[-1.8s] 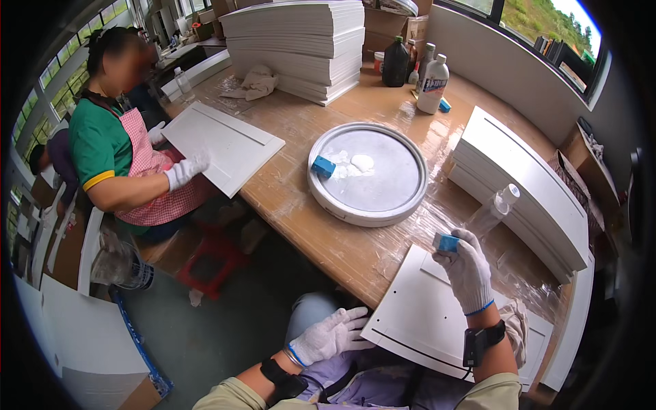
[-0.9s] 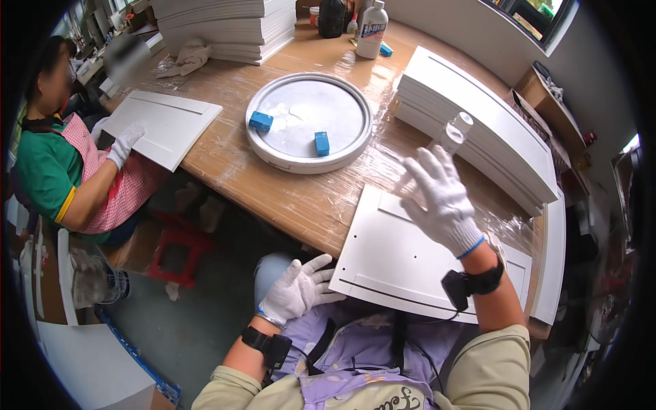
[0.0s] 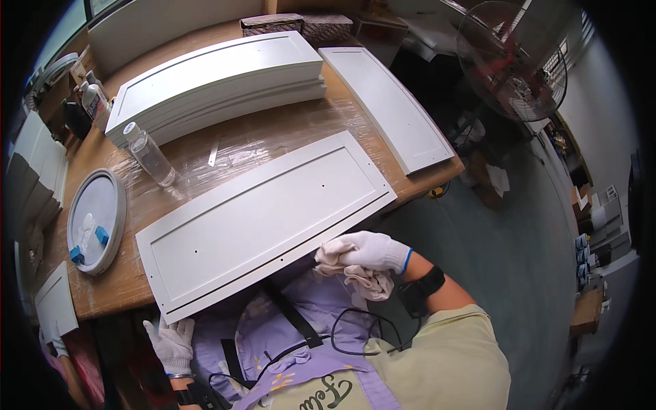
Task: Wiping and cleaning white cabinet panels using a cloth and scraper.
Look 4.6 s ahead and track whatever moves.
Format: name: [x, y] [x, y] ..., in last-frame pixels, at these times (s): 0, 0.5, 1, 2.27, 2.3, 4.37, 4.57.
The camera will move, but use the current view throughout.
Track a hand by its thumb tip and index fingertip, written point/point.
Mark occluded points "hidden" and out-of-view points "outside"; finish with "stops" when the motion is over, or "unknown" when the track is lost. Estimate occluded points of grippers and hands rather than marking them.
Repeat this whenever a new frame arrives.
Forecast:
white cabinet panel: [264, 223] [264, 235] [284, 213] [155, 158] [147, 162] [95, 130] [96, 88]
beige cloth: [354, 272] [330, 291] [351, 274] hidden hidden hidden hidden
left hand: [142, 319]/[167, 305] [168, 314]/[179, 302] [209, 331]/[211, 309] [164, 332]/[164, 318] [165, 338]/[165, 325] [87, 281]/[100, 250] [77, 258]/[93, 219]
right hand: [334, 258]/[323, 256] [338, 247]/[321, 259] [364, 230]/[355, 224] [229, 170]/[224, 160] [225, 171]/[220, 161] [301, 236]/[299, 233] [294, 227]/[292, 224]

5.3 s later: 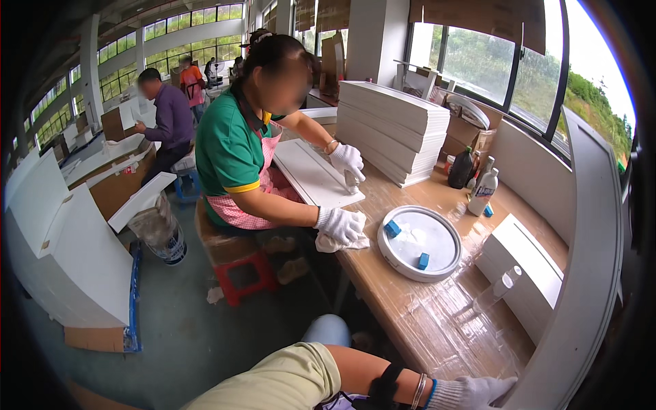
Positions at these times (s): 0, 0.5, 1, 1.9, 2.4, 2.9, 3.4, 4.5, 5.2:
white cabinet panel: [586, 272] [589, 317] [609, 322] hidden hidden hidden hidden hidden [559, 401]
left hand: outside/[513, 386] [446, 339]/[446, 327] [440, 329]/[438, 326] [427, 318]/[425, 319] [422, 316]/[420, 316] [408, 302]/[407, 305] [415, 304]/[414, 306] [417, 309]/[417, 310] [422, 315]/[421, 316]
right hand: [479, 409]/[482, 403] outside/[492, 404] outside unknown

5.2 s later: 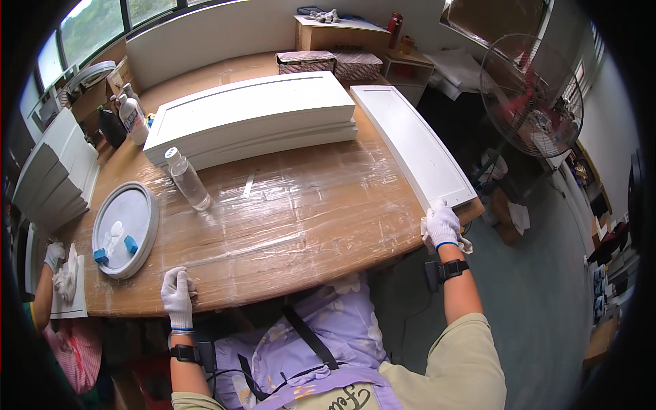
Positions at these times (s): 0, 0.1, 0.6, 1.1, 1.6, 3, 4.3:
beige cloth: [436, 234] [433, 231] [435, 229] hidden hidden [281, 151] [346, 317]
white cabinet panel: [249, 106] [249, 106] [249, 106] [249, 106] [249, 106] [252, 111] [291, 263]
left hand: [180, 272]/[183, 270] [178, 272]/[181, 271] [188, 268]/[192, 269] [189, 261]/[194, 260] [186, 259]/[196, 259] [178, 280]/[187, 278] [176, 320]/[189, 310]
right hand: [431, 211]/[441, 209] [428, 209]/[439, 205] [435, 206]/[441, 203] [423, 176]/[427, 173] [300, 106]/[297, 95] [286, 112]/[273, 121] [350, 278]/[345, 289]

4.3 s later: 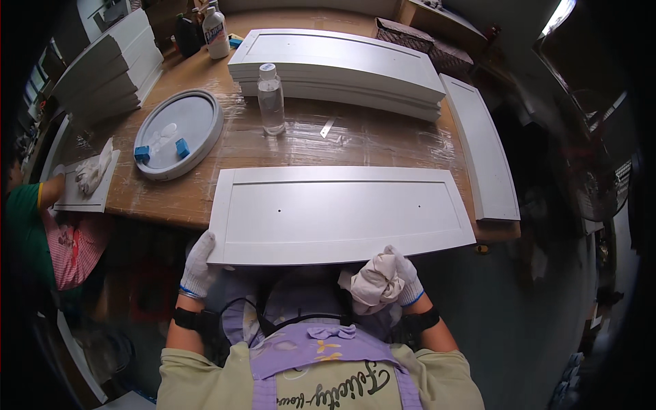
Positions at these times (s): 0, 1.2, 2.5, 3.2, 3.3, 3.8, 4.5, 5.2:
beige cloth: [373, 284] [238, 235] [342, 238] [281, 218] [288, 234] [474, 223] [475, 245] [392, 132]
white cabinet panel: [346, 213] [315, 206] [333, 209] [342, 210] [342, 213] [340, 215] [338, 215] [320, 207]
left hand: [208, 234]/[224, 228] [212, 235]/[234, 232] [216, 231]/[232, 230] [211, 235]/[204, 223] [223, 231]/[208, 216] [224, 226]/[207, 205] [220, 224]/[203, 206] [231, 230]/[213, 214]
right hand: [391, 248]/[383, 256] [227, 252]/[203, 233] [322, 267]/[311, 247] [295, 240]/[288, 215] [262, 255]/[250, 238] [466, 226]/[477, 218] [475, 243]/[481, 235] [330, 127]/[343, 124]

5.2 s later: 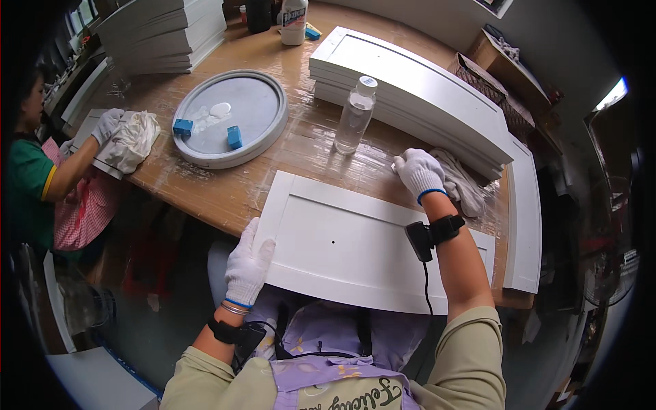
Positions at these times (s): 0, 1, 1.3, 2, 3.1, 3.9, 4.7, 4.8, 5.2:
white cabinet panel: [379, 249] [358, 244] [355, 239] [350, 239] stops
thin metal scraper blade: [396, 166] [345, 187] [287, 173] [286, 175] [282, 189] [263, 254] [258, 261] stops
left hand: [271, 243]/[254, 220] [267, 277]/[265, 267] [272, 278]/[278, 276] [269, 285]/[283, 277] [269, 279]/[281, 275] [278, 276]/[285, 272] stops
right hand: [401, 160]/[413, 160] [357, 193]/[359, 190] [304, 186]/[294, 172] [309, 192]/[296, 175] [299, 219]/[284, 201] [294, 263]/[275, 243] [288, 278]/[263, 261] [288, 277]/[263, 260] [286, 274]/[270, 256]

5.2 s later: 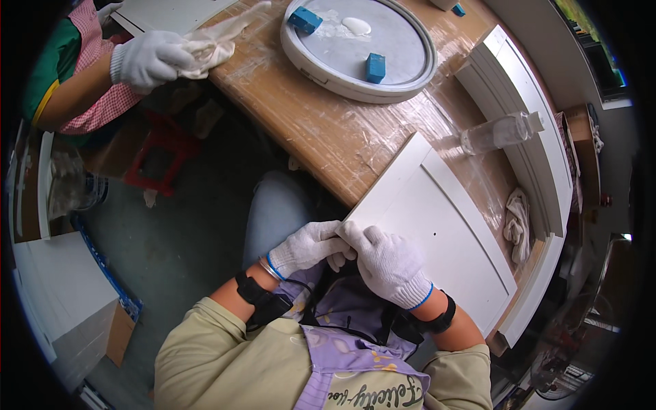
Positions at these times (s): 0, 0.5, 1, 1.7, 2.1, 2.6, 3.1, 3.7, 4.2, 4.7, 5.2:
thin metal scraper blade: [342, 225] [417, 176] [396, 183] [402, 164] [393, 174] [358, 207] [369, 234] [362, 244] [356, 252] [385, 196] [484, 208]
left hand: [347, 243]/[353, 243] [345, 243]/[354, 240] [342, 245]/[349, 239] [341, 238]/[349, 240] [341, 237]/[349, 241] [313, 206]/[352, 229] [311, 204]/[355, 228] [311, 208]/[357, 230] [312, 207]/[357, 232] [336, 238]/[346, 242] [324, 222]/[335, 225]
right hand: [365, 252]/[356, 225] [418, 197]/[417, 172] [410, 210]/[400, 181] [409, 197]/[404, 176] [398, 203]/[395, 190] [372, 231]/[368, 210] [379, 266]/[375, 233] [380, 269]/[370, 239] [378, 274]/[364, 248] [400, 210]/[397, 199] [479, 224]/[483, 223]

